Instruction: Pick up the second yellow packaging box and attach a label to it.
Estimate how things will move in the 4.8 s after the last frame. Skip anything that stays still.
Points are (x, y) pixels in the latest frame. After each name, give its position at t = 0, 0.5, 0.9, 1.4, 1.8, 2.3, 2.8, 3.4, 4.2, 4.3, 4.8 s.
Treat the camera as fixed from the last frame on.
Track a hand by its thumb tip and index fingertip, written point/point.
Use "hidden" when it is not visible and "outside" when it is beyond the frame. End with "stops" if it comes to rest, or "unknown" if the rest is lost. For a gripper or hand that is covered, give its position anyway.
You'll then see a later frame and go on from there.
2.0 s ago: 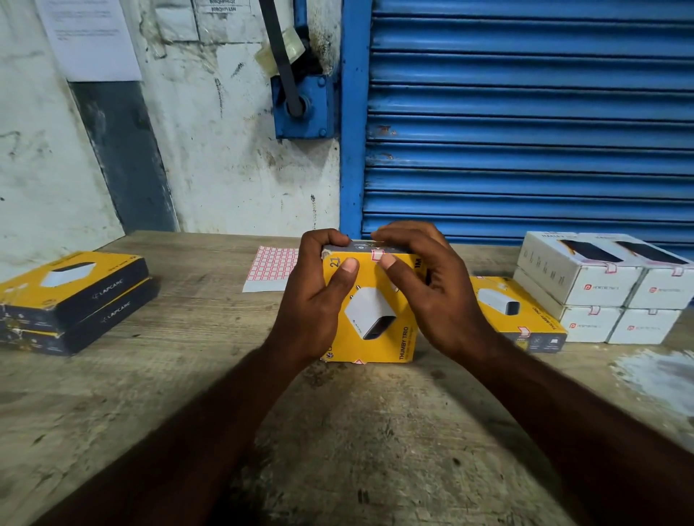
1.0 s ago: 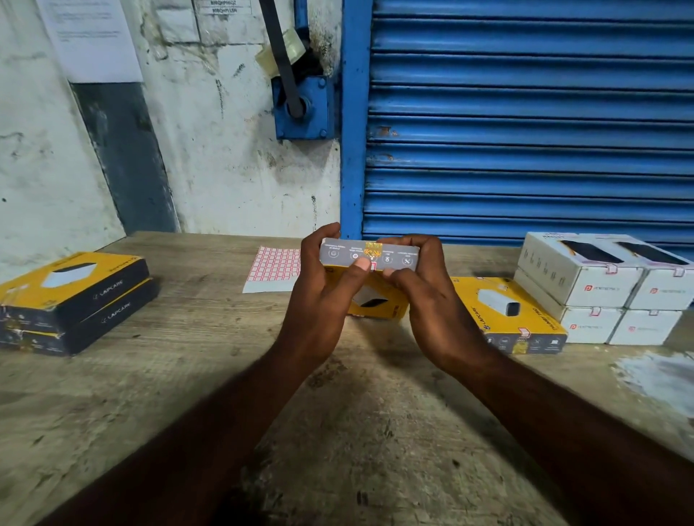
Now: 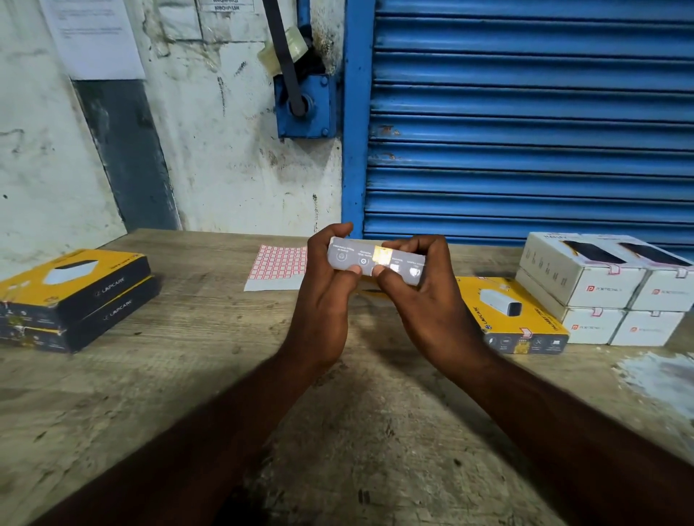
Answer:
yellow Lapcare charger box: (375, 268) (381, 271) (376, 278) (375, 276) (377, 275) (372, 280) (374, 287) (375, 297) (377, 299) (382, 293) (366, 276)
left hand: (353, 271)/(351, 230) (362, 275)/(355, 235) (373, 272)/(350, 237) (351, 271)/(347, 236) (360, 271)/(353, 237) (350, 264)/(342, 245) (360, 247)/(347, 219) (376, 262)/(345, 219) (365, 283)/(343, 222) (373, 281)/(344, 229) (348, 272)/(320, 244)
right hand: (377, 267)/(398, 251) (375, 263)/(402, 254) (405, 250)/(393, 262) (375, 265)/(391, 258) (385, 259)/(397, 257) (373, 276)/(390, 261) (377, 260)/(394, 237) (389, 273)/(402, 232) (383, 259)/(401, 229) (392, 245)/(408, 227) (407, 257)/(425, 230)

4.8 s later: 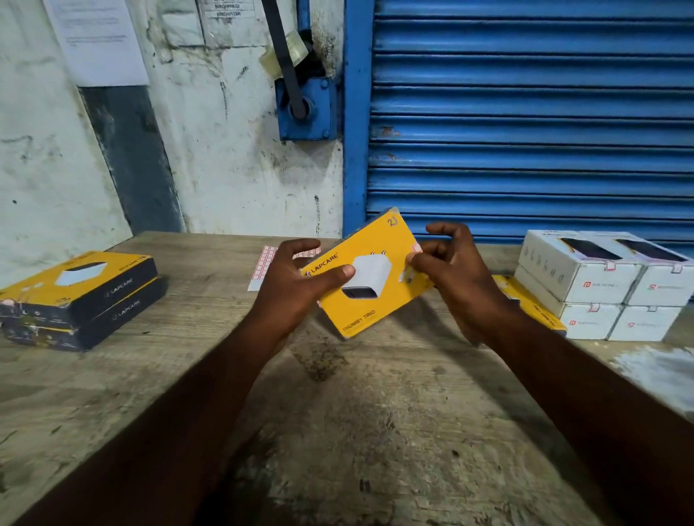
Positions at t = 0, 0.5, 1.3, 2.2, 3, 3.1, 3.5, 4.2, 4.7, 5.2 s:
yellow Lapcare charger box: (367, 274) (369, 282) (366, 269) (368, 269) (374, 279) (374, 281) (375, 284) stops
small red and white label: hidden hidden (333, 228) (372, 228) (389, 241) (389, 241) (390, 244) stops
left hand: (349, 270)/(321, 244) (354, 272)/(322, 235) (344, 258)/(330, 223) (345, 254)/(333, 214) (357, 261)/(350, 225) (358, 260)/(350, 224) (359, 260)/(352, 225) (357, 261)/(351, 230) stops
right hand: (407, 255)/(423, 229) (384, 262)/(409, 216) (398, 254)/(402, 245) (388, 256)/(410, 203) (387, 249)/(393, 232) (387, 248)/(393, 232) (391, 249)/(394, 234) (394, 245)/(391, 239) stops

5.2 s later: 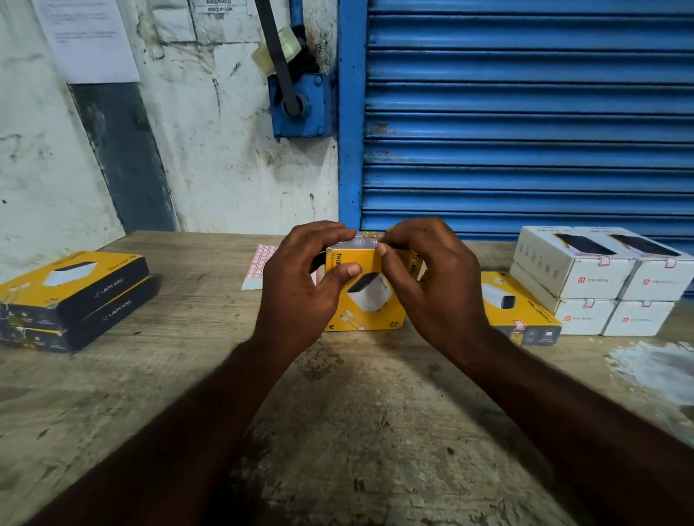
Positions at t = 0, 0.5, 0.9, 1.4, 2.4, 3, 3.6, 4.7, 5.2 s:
small red and white label: (378, 243) (378, 241) (377, 243) (385, 240) (385, 241) (380, 241) (375, 251) (363, 253) (362, 253)
left hand: (353, 262)/(347, 228) (349, 262)/(343, 229) (353, 261)/(345, 229) (352, 262)/(344, 230) (358, 262)/(351, 230) (355, 264)/(362, 235) (364, 241)/(356, 243) (349, 240)/(357, 241) (347, 242)/(357, 242)
right hand: (387, 244)/(385, 240) (384, 242)/(384, 239) (387, 243)/(386, 239) (397, 233)/(394, 235) (395, 239)/(390, 237) (398, 234)/(393, 236) (386, 247)/(378, 239) (379, 250)/(362, 245) (381, 251)/(363, 248)

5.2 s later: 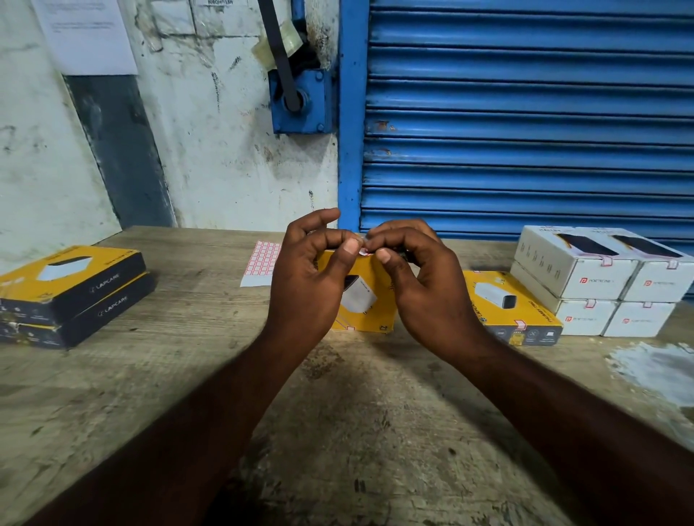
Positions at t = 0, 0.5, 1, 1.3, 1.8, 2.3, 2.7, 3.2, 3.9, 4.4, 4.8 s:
small red and white label: (364, 251) (365, 252) (367, 250) (375, 244) (374, 242) (376, 240) (371, 250) (376, 244) (373, 251) (372, 248) (379, 241)
left hand: (349, 239)/(359, 239) (352, 238)/(361, 237) (350, 238)/(363, 233) (346, 248)/(361, 225) (350, 249)/(357, 234) (351, 247)/(358, 233) (346, 249)/(354, 234) (346, 250)/(354, 231) (342, 250)/(344, 227) (338, 252)/(342, 235) (344, 251)/(347, 231)
right hand: (384, 249)/(366, 246) (372, 256)/(364, 244) (372, 255)/(369, 248) (371, 253)/(377, 243) (378, 242)/(382, 242) (377, 241)/(374, 218) (374, 251)/(370, 250) (372, 246)/(370, 229) (370, 248)/(368, 245) (371, 254)/(371, 241) (375, 248)/(376, 237)

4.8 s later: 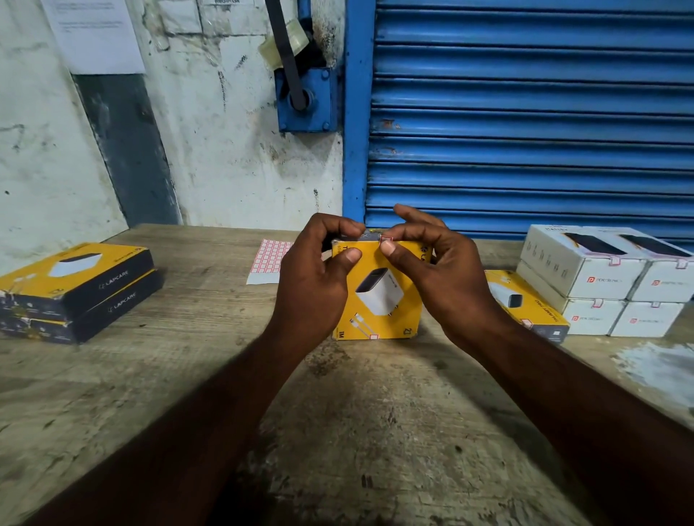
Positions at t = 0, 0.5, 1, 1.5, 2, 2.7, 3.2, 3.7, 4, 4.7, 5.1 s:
small red and white label: (386, 240) (384, 245) (385, 245) (387, 243) (389, 241) (386, 240) (385, 238) (384, 240) (370, 240) (377, 245) (376, 245)
left hand: (351, 250)/(354, 229) (352, 250)/(354, 231) (351, 251)/(356, 230) (353, 250)/(356, 231) (353, 251)/(355, 233) (352, 253)/(356, 233) (352, 251)/(356, 232) (355, 244)/(354, 223) (372, 242)/(344, 218) (356, 252)/(345, 212) (373, 246)/(340, 212)
right hand: (382, 246)/(383, 235) (380, 250)/(383, 239) (379, 254)/(384, 241) (381, 251)/(385, 241) (383, 249)/(387, 239) (381, 250)/(385, 232) (384, 245)/(396, 221) (384, 247)/(394, 219) (389, 271)/(387, 230) (383, 252)/(387, 225) (384, 251)/(387, 228)

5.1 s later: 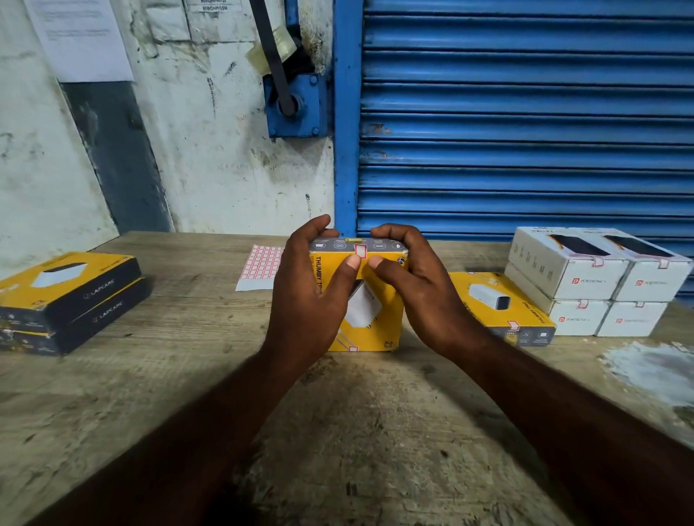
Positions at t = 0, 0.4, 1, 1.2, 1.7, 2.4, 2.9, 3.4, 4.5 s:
yellow Lapcare charger box: (359, 296) (360, 296) (363, 295) (362, 288) (365, 271) stops
small red and white label: (361, 251) (362, 250) (365, 251) (363, 246) (371, 246) (367, 258) (358, 266) stops
left hand: (357, 251)/(324, 218) (348, 259)/(323, 215) (346, 265)/(313, 209) (351, 261)/(307, 202) (359, 271)/(327, 200) (358, 275)/(329, 206) (357, 280)/(334, 224) (349, 266)/(337, 229) (344, 263)/(338, 223)
right hand: (368, 256)/(371, 233) (366, 257)/(371, 229) (363, 252)/(374, 227) (361, 251)/(380, 217) (366, 249)/(384, 225) (374, 234)/(377, 233) (378, 252)/(377, 242) (374, 263)/(376, 245) (380, 252)/(383, 244)

